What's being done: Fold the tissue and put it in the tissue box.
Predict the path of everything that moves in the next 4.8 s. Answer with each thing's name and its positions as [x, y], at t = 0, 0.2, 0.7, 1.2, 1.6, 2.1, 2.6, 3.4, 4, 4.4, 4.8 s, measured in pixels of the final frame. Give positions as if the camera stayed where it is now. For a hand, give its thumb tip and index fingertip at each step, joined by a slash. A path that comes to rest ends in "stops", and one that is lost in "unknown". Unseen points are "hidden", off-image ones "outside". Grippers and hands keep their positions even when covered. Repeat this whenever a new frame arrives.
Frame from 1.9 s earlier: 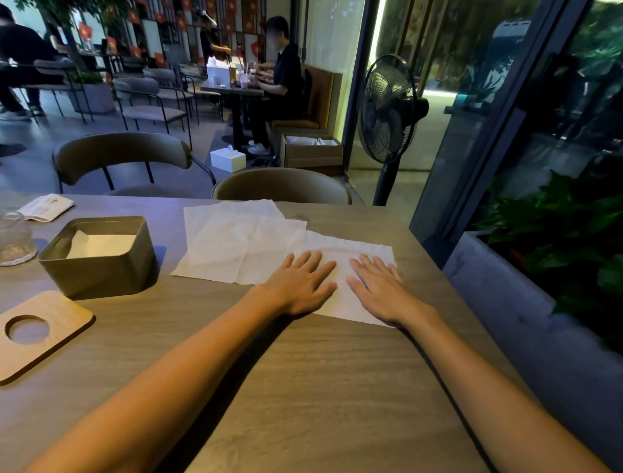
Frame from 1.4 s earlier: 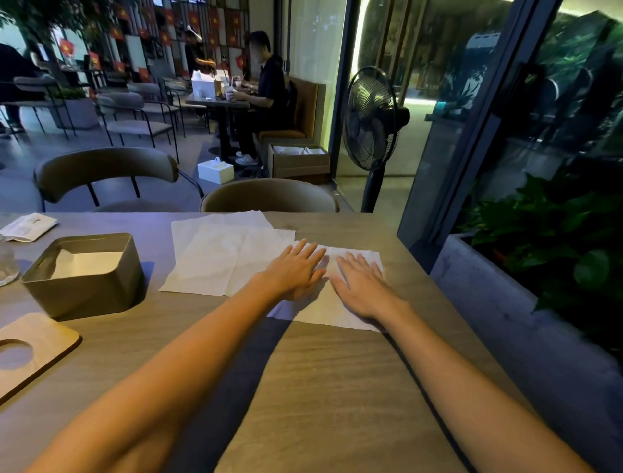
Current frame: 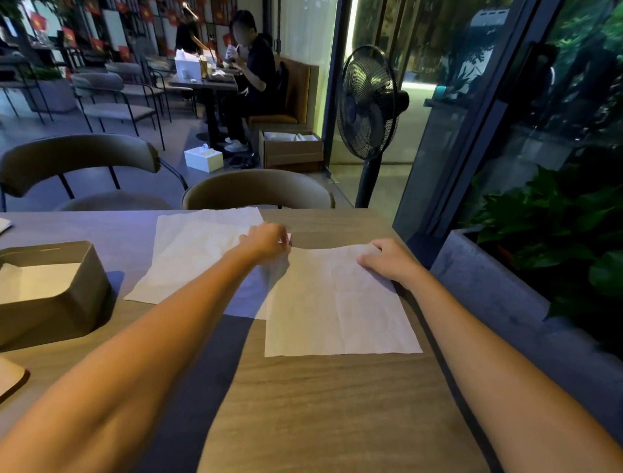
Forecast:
white paper tissue: [336, 299] [339, 294] [343, 309] [342, 330] [342, 330] [342, 330] [344, 334] [294, 328] [301, 331] stops
left hand: [288, 247]/[287, 242] [289, 233]/[288, 232] [293, 264]/[299, 257] [314, 279]/[315, 272] [338, 321]/[334, 293] [315, 336]/[309, 292] [328, 347]/[326, 305] [249, 291]/[260, 274] [288, 319]/[291, 289] stops
right hand: [363, 260]/[367, 264] [366, 254]/[373, 260] [386, 286]/[386, 286] [365, 284]/[366, 297] [343, 323]/[342, 292] [377, 324]/[385, 296] [381, 302]/[395, 317] [306, 263]/[305, 266] [300, 329]/[311, 293] [333, 314]/[343, 294] [318, 309]/[321, 308]

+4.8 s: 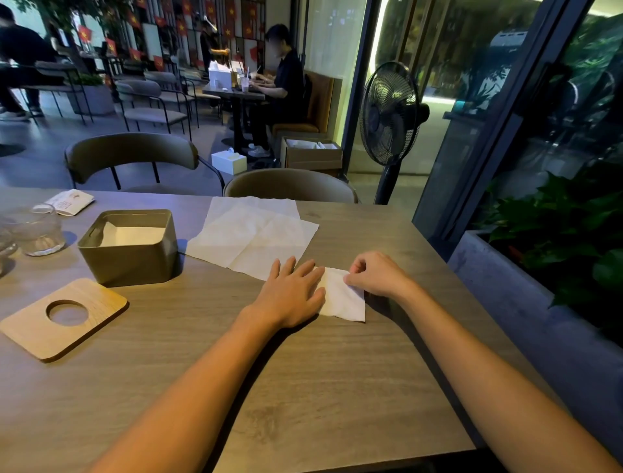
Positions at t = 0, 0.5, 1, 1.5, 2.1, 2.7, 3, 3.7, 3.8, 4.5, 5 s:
white paper tissue: [337, 294] [320, 264] [176, 221] [126, 220] [135, 230] [141, 233] [144, 234] [143, 235] stops
left hand: [324, 286]/[323, 263] [299, 238]/[294, 233] [143, 189]/[148, 190] [105, 207]/[92, 199] [119, 221]/[122, 218] [120, 237]/[123, 231] [123, 241]/[122, 231] [127, 242]/[132, 238] [119, 233]/[131, 230] [118, 247]/[112, 235] [129, 242]/[112, 234]
right hand: [348, 279]/[351, 278] [326, 235]/[328, 220] [204, 215]/[207, 190] [160, 206]/[156, 190] [165, 216]/[162, 206] [174, 230]/[174, 199] [170, 234]/[177, 226] [171, 234]/[177, 226] [176, 235]/[180, 234] [177, 229]/[182, 234] [175, 239]/[179, 239]

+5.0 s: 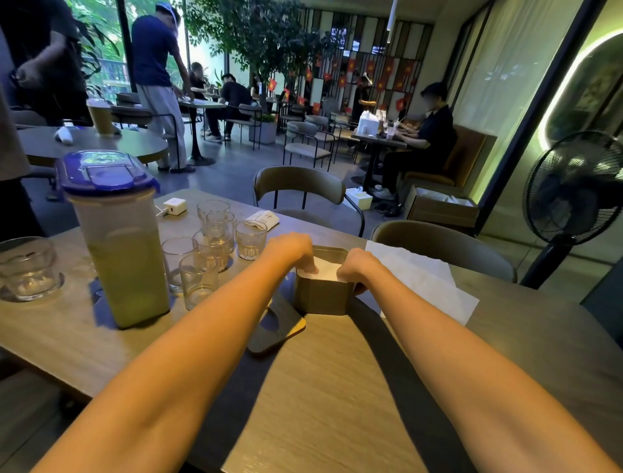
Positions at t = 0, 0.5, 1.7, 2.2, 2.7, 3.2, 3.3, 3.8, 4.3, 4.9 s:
white paper tissue: [428, 295] [428, 295] [427, 312] [437, 349] [438, 351] [418, 351] [415, 355] [407, 355] [413, 362] [421, 345]
left hand: [313, 269]/[300, 258] [309, 276]/[296, 263] [416, 323]/[401, 304] [407, 357]/[409, 336] [424, 341]/[417, 318] [383, 291]/[383, 276] [387, 289]/[382, 271] [406, 331]/[402, 314] [412, 350]/[407, 319] [408, 317]/[389, 283]
right hand: [343, 275]/[347, 277] [336, 278]/[345, 276] [432, 335]/[434, 340] [461, 333]/[470, 322] [471, 328]/[477, 306] [432, 306]/[423, 306] [432, 313]/[425, 312] [415, 339]/[410, 332] [426, 328]/[426, 317] [449, 326]/[454, 305]

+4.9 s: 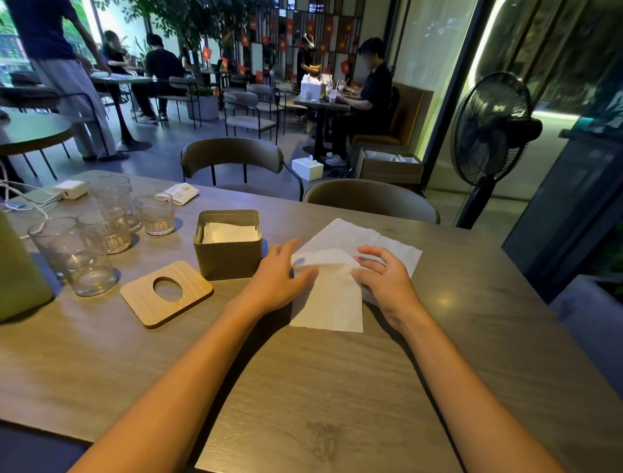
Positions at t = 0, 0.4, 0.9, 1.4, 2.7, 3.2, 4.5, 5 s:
white paper tissue: [328, 290] [330, 283] [333, 269] [336, 263] [236, 226] [237, 232] [228, 232] [228, 232]
white paper tissue: [368, 243] [368, 243] [368, 243] [368, 243] [368, 243] [368, 243] [366, 259] [360, 297]
left hand: [316, 266]/[300, 237] [313, 251]/[310, 234] [312, 239]/[312, 226] [313, 246]/[320, 244] [215, 226]/[225, 200] [214, 235]/[217, 225] [370, 277]/[352, 255] [339, 289]/[345, 267]
right hand: [354, 268]/[360, 247] [358, 260]/[360, 242] [360, 253]/[356, 243] [361, 255]/[353, 258] [256, 226]/[258, 227] [257, 232]/[255, 231] [372, 277]/[375, 264] [375, 281]/[376, 268]

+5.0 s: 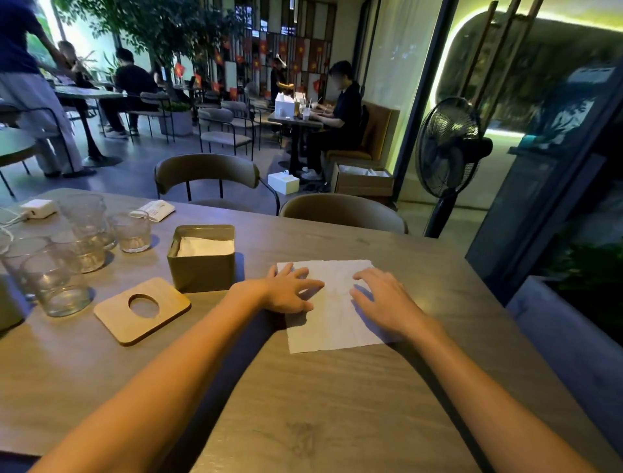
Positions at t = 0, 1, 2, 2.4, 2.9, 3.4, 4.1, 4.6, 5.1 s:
white paper tissue: [336, 304] [336, 304] [336, 304] [336, 300] [339, 305] [335, 306] [314, 310] stops
left hand: [316, 298]/[321, 277] [336, 289]/[330, 268] [306, 269]/[296, 259] [304, 270]/[296, 260] [301, 260]/[296, 243] [314, 279]/[315, 272] [303, 271]/[305, 258] [308, 301]/[307, 276] [308, 310]/[304, 278]
right hand: [349, 289]/[349, 276] [340, 280]/[341, 263] [355, 269]/[356, 257] [359, 271]/[354, 266] [372, 273]/[376, 249] [336, 250]/[337, 231] [317, 256]/[315, 244] [330, 286]/[329, 272] [322, 285]/[321, 271]

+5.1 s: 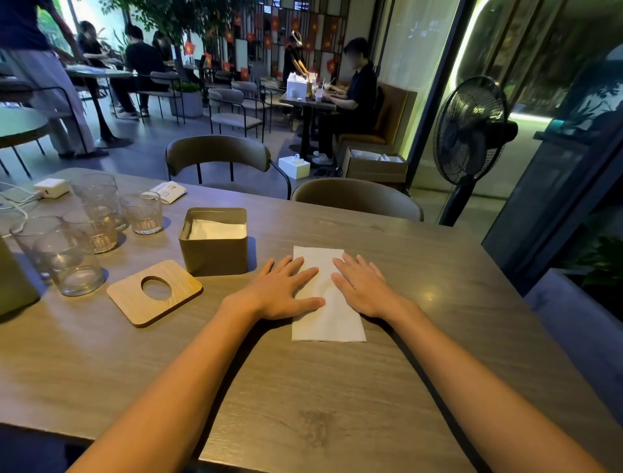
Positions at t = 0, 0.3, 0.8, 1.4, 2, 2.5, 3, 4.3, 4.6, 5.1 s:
white paper tissue: [328, 295] [328, 295] [326, 293] [324, 286] [319, 309] [301, 319] [309, 299] [305, 294] [304, 296] [310, 296]
left hand: [321, 297]/[317, 264] [314, 283]/[309, 260] [312, 286]/[310, 262] [313, 283]/[282, 222] [298, 285]/[307, 269] [292, 285]/[299, 275] [293, 277]/[303, 262] [278, 264]/[292, 256] [297, 268]/[300, 254] [328, 327]/[329, 299]
right hand: [336, 272]/[334, 257] [337, 263]/[340, 247] [333, 254]/[334, 256] [343, 240]/[342, 242] [350, 303]/[349, 300] [319, 336]/[329, 325] [328, 321]/[330, 314] [340, 274]/[339, 265] [335, 277]/[332, 275] [336, 277]/[330, 277]

